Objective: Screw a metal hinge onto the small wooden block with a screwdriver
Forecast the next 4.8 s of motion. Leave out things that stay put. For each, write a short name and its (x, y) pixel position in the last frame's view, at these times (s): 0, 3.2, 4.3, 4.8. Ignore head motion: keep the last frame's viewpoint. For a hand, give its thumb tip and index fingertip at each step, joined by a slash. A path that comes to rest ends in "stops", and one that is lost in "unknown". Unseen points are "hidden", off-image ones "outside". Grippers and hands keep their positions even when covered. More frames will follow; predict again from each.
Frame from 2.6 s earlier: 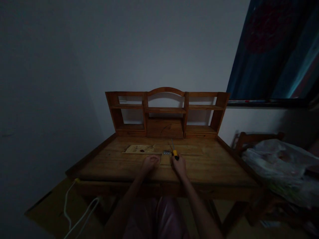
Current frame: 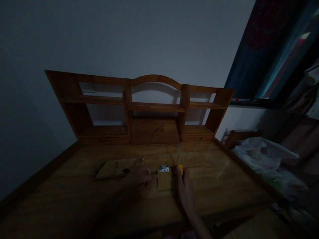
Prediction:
yellow and black screwdriver: (180, 167) (166, 138) (169, 148) (167, 150)
right hand: (180, 170)/(178, 173) (171, 142)/(168, 137) (169, 144)/(169, 136) (166, 147)/(168, 139)

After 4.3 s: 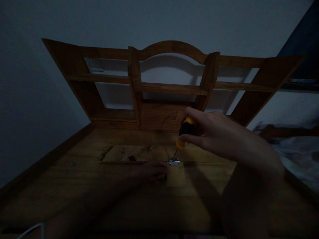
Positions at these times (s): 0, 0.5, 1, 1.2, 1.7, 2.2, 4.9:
yellow and black screwdriver: (181, 141) (178, 144) (177, 145) (178, 144) (183, 143) (185, 148) (178, 143)
right hand: (182, 137)/(183, 126) (177, 140)/(181, 130) (176, 141)/(181, 130) (176, 139)/(181, 128) (182, 137)/(186, 125) (184, 143)/(183, 129) (179, 137)/(181, 126)

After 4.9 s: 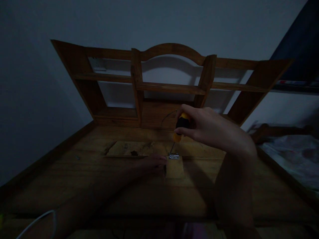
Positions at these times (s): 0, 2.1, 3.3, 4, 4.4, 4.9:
left hand: (170, 162)/(168, 167) (170, 165)/(172, 166) (170, 170)/(174, 165) stops
right hand: (178, 131)/(180, 121) (171, 120)/(175, 118) (173, 114)/(175, 118) (174, 122)/(174, 122) (172, 117)/(176, 119) (171, 116)/(172, 118)

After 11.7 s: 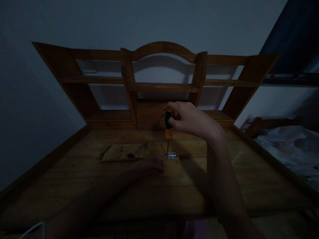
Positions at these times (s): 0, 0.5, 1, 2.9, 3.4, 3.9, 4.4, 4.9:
right hand: (172, 119)/(165, 113) (171, 118)/(165, 112) (170, 117)/(164, 113) (168, 121)/(160, 111) (168, 121)/(162, 113) (166, 120)/(163, 117) (169, 121)/(161, 113) (163, 121)/(165, 115)

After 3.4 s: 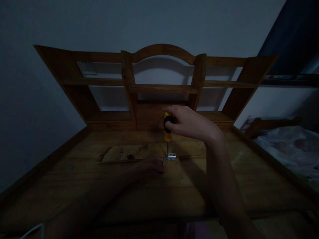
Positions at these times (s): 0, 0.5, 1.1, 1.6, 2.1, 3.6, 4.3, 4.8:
right hand: (168, 122)/(162, 114) (166, 121)/(163, 118) (169, 122)/(161, 115) (163, 122)/(165, 117) (165, 121)/(165, 117) (164, 124)/(167, 123) (168, 126)/(163, 123) (164, 125)/(165, 120)

